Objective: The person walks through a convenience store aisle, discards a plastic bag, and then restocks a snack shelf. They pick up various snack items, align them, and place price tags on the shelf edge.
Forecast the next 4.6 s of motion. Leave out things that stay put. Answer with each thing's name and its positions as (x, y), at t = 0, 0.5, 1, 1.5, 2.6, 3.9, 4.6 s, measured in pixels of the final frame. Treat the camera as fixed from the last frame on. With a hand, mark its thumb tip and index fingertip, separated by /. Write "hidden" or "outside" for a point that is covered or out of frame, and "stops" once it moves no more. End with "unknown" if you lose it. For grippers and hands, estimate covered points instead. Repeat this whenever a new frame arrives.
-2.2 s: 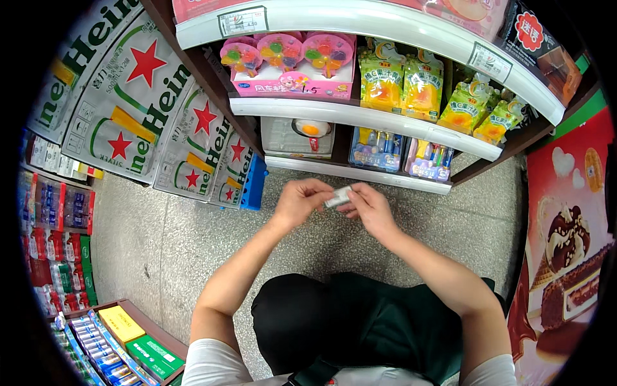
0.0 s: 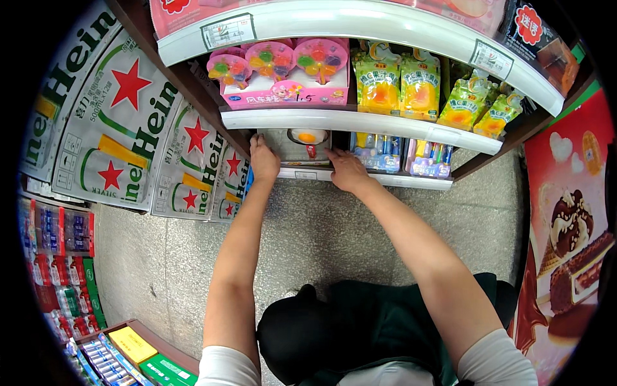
left hand: (270, 151)/(260, 134) (276, 166)/(267, 149) (373, 181)/(372, 147) (408, 294)/(408, 261) (430, 77)/(419, 56) (408, 297)/(421, 269) (400, 240)/(387, 237)
right hand: (335, 172)/(327, 148) (344, 183)/(336, 157) (425, 171)/(449, 155) (424, 268)/(421, 242) (462, 210)/(467, 177) (440, 273)/(437, 248) (428, 267)/(424, 244)

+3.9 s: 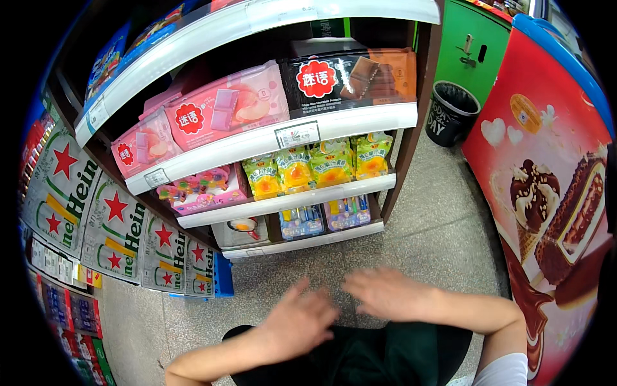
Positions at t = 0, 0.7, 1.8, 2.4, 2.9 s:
blue snack bag: (154, 32) (154, 32) (154, 32) (182, 81) (179, 79)
left hand: (326, 329)/(331, 305) (315, 286)/(309, 286) (111, 215)/(122, 217) (156, 78)/(156, 74) (158, 80)/(161, 82)
right hand: (361, 305)/(350, 285) (360, 302)/(350, 285) (290, 317)/(310, 267) (214, 68)/(230, 62) (202, 83)/(224, 68)

